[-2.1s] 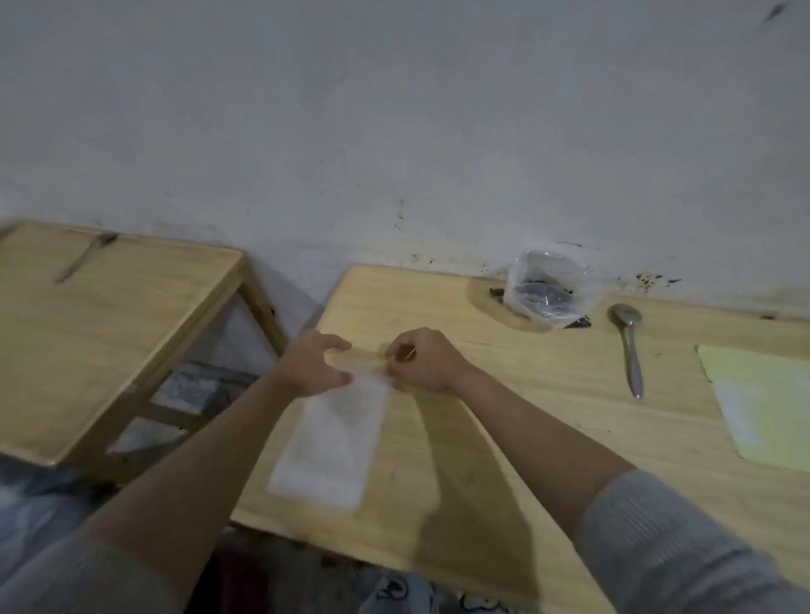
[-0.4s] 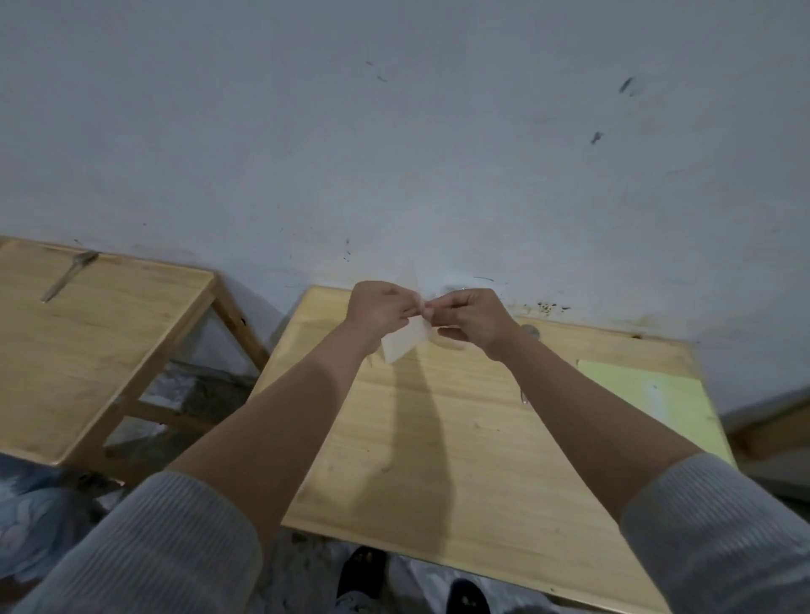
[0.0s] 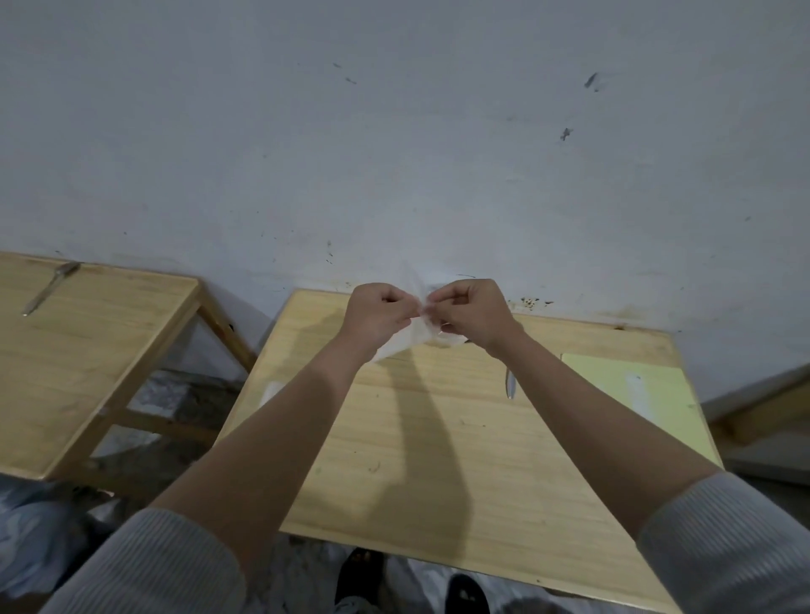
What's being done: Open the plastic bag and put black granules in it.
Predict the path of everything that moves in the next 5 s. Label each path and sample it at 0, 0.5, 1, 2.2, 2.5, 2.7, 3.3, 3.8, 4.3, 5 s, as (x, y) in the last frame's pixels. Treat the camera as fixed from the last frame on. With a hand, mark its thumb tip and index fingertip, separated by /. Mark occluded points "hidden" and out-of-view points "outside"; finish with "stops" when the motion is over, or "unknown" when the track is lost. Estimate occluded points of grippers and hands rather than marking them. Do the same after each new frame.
clear zip plastic bag: (408, 323) (419, 333) (428, 335) (463, 338) (457, 349) (457, 353) (462, 342) (461, 351) (442, 375) (427, 369)
metal spoon: (510, 377) (510, 377) (510, 377) (510, 377) (510, 377) (510, 377) (510, 377) (510, 377) (510, 377) (516, 345)
left hand: (417, 311)/(415, 312) (427, 309)/(421, 305) (437, 318)/(433, 311) (457, 309)/(450, 297) (453, 316)/(463, 297) (475, 319)/(469, 292) (504, 368)/(466, 277) (503, 380)/(462, 303) (477, 389)/(447, 332) (459, 379)/(417, 328)
right hand: (428, 312)/(431, 307) (452, 318)/(444, 312) (470, 321)/(462, 322) (488, 314)/(489, 311) (489, 322)/(477, 315) (485, 323)/(479, 314) (487, 314)/(478, 307) (458, 346)/(469, 324) (514, 352)/(513, 354) (521, 370)/(518, 375)

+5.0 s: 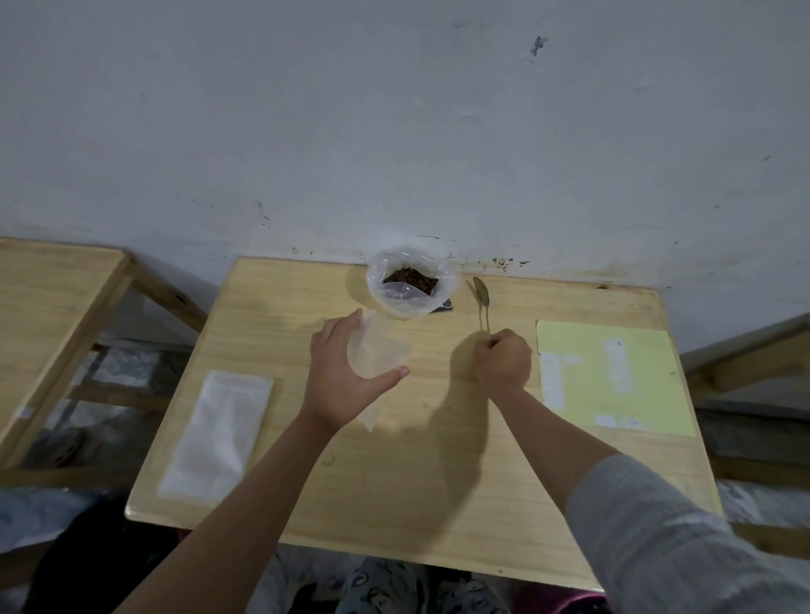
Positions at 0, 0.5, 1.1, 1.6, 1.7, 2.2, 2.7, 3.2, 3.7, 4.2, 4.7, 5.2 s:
clear zip plastic bag: (373, 361) (341, 322) (359, 315) (353, 308) (354, 308) (356, 311) (355, 316) (354, 313) (364, 309) (347, 317) (351, 315) (353, 314)
metal spoon: (485, 315) (503, 260) (443, 286) (442, 275) (445, 272) (427, 261) (433, 283) (438, 277) (409, 277) (441, 278) (417, 283) (436, 271)
left hand: (410, 372)/(363, 311) (372, 334)/(341, 275) (385, 331)/(371, 276) (378, 321)/(363, 269) (381, 324)/(363, 267) (384, 319)/(366, 267) (381, 329)/(371, 274) (377, 323)/(368, 271) (393, 318)/(366, 261) (373, 323)/(350, 271) stops
right hand: (490, 343)/(487, 347) (528, 263)/(520, 266) (457, 285)/(447, 289) (466, 276)/(462, 277) (469, 270)/(463, 273) (448, 255)/(444, 256) (445, 281)/(438, 285) (458, 276)/(455, 281) (422, 273)/(416, 273) (453, 277)/(452, 277) (429, 280)/(420, 288) (457, 270)/(452, 270)

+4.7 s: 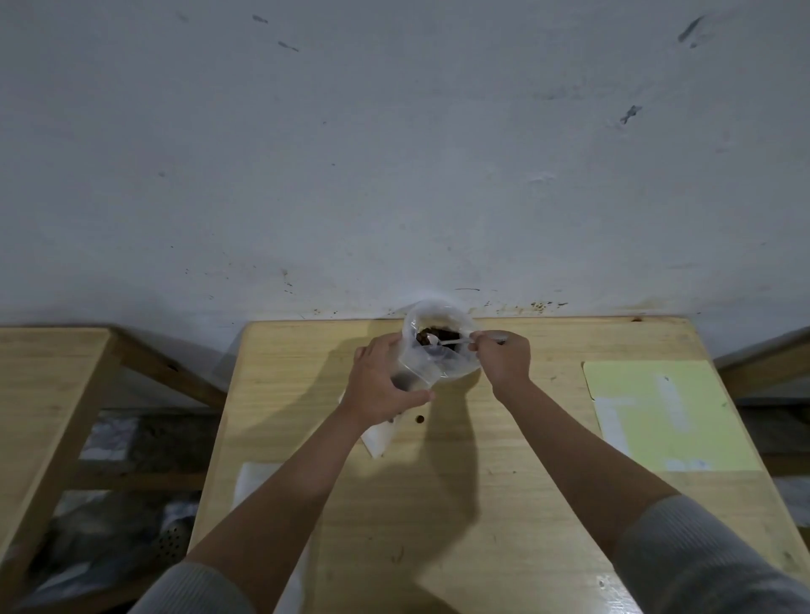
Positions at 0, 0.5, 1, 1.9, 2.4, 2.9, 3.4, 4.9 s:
clear zip plastic bag: (401, 386) (404, 386) (414, 385) (388, 391) (395, 391) (427, 391) (437, 406) (471, 421)
metal spoon: (463, 341) (490, 331) (489, 334) (472, 354) (462, 355) stops
left hand: (432, 391)/(401, 335) (433, 390)/(397, 332) (453, 389)/(405, 329) (424, 399)/(366, 340) (434, 398)/(371, 338) (411, 365)/(389, 329) (398, 355)/(400, 362) (460, 368)/(458, 368)
right hand: (475, 335)/(467, 346) (514, 328)/(508, 328) (516, 324)/(509, 328) (506, 351)/(501, 353) (461, 355)/(459, 355) (460, 339)/(455, 344) (464, 356)/(470, 347) (472, 370)/(479, 367)

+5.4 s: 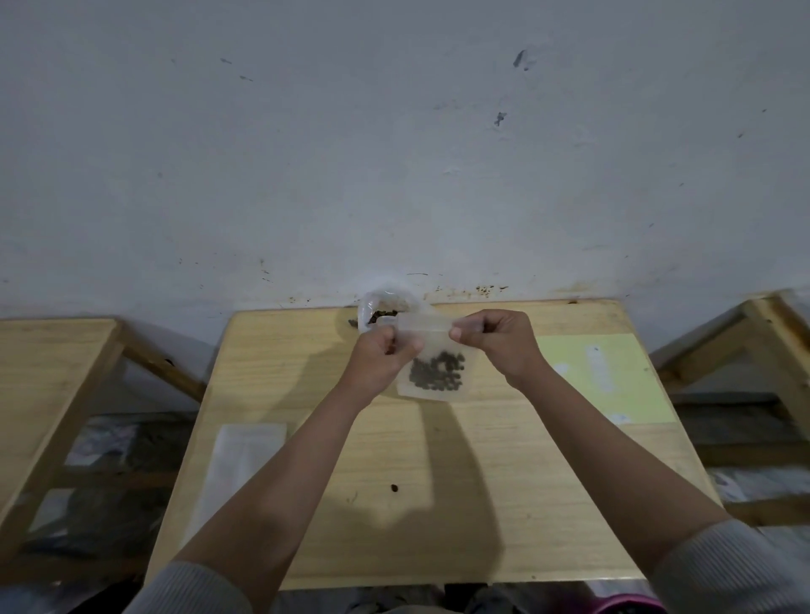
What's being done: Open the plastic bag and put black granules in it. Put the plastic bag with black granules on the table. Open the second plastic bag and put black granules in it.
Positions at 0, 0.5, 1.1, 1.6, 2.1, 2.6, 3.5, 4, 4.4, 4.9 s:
clear zip plastic bag: (434, 360) (484, 429) (500, 466) (501, 463) (489, 464) stops
clear zip plastic bag: (235, 475) (235, 475) (235, 475) (235, 475) (235, 475) (248, 484) (283, 427) (352, 336) stops
left hand: (419, 345)/(414, 345) (457, 420)/(454, 419) (474, 463)/(462, 429) (468, 448)/(456, 419) (279, 463)/(266, 446) (246, 485)/(222, 451) (259, 388)/(260, 373) (355, 325)/(352, 327) (360, 326)/(361, 324) (341, 338)/(345, 336)
right hand: (451, 335)/(456, 327) (495, 378)/(505, 364) (506, 429)/(507, 408) (506, 418)/(506, 401) (331, 430)/(329, 420) (273, 450)/(279, 428) (311, 382)/(311, 382) (355, 345)/(358, 345) stops

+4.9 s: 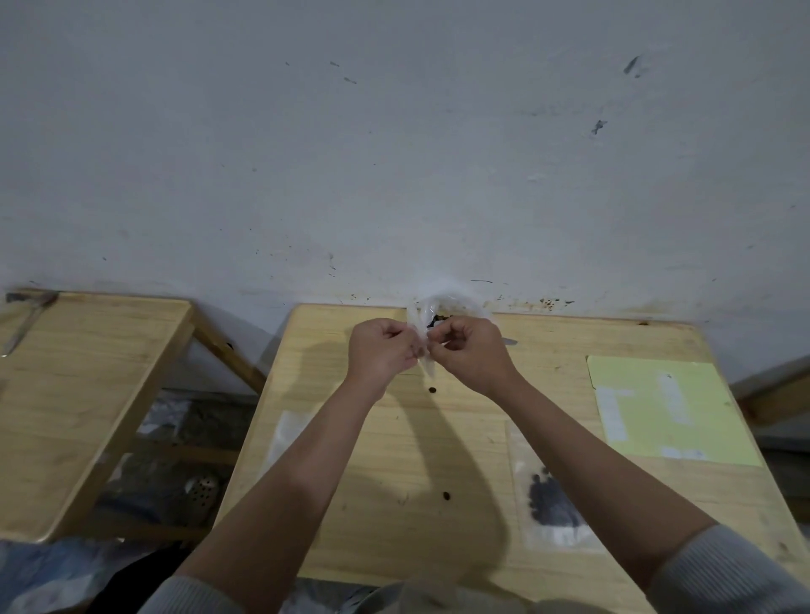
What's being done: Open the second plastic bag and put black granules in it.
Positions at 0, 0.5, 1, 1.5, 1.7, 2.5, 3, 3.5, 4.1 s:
clear zip plastic bag: (423, 339) (415, 346) (394, 358) (398, 347) (412, 351) (408, 324) (411, 323) (408, 332) (395, 356)
metal spoon: (504, 339) (504, 339) (504, 339) (504, 339) (504, 339) hidden hidden hidden (475, 334)
left hand: (409, 339)/(413, 337) (417, 336)/(412, 330) (412, 328)/(397, 329) (398, 336)/(387, 336) (404, 333)/(401, 329) (442, 364)/(402, 280) (445, 355)/(399, 279) (437, 355)/(400, 299) (424, 379)/(394, 329)
right hand: (430, 346)/(430, 344) (425, 339)/(423, 338) (421, 328)/(421, 327) (428, 328)/(426, 324) (430, 327)/(430, 321) (421, 327)/(423, 314) (438, 315)/(425, 313) (415, 323)/(428, 307) (497, 338)/(507, 347)

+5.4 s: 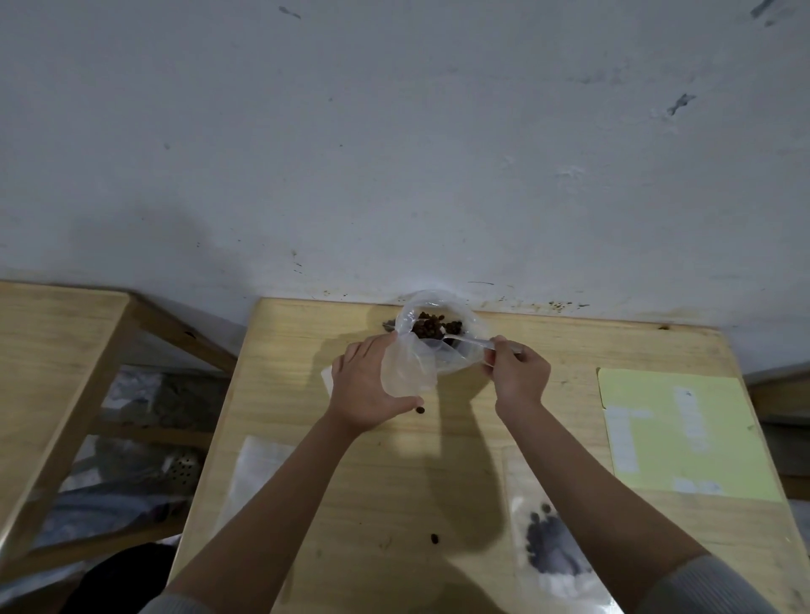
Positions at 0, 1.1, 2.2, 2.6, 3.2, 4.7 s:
clear zip plastic bag: (394, 372) (382, 380) (395, 390) stops
metal spoon: (471, 341) (496, 338) (459, 356) (457, 338) (486, 335) (453, 346)
left hand: (424, 400)/(397, 332) (415, 402)/(374, 341) (424, 417)/(394, 348) (423, 413)/(398, 337) (427, 413)/(392, 332) (426, 417)/(400, 346)
right hand: (499, 339)/(491, 346) (518, 332)/(510, 330) (484, 347)/(476, 365) (479, 343)/(474, 345) (523, 332)/(515, 336) (472, 342)/(468, 355)

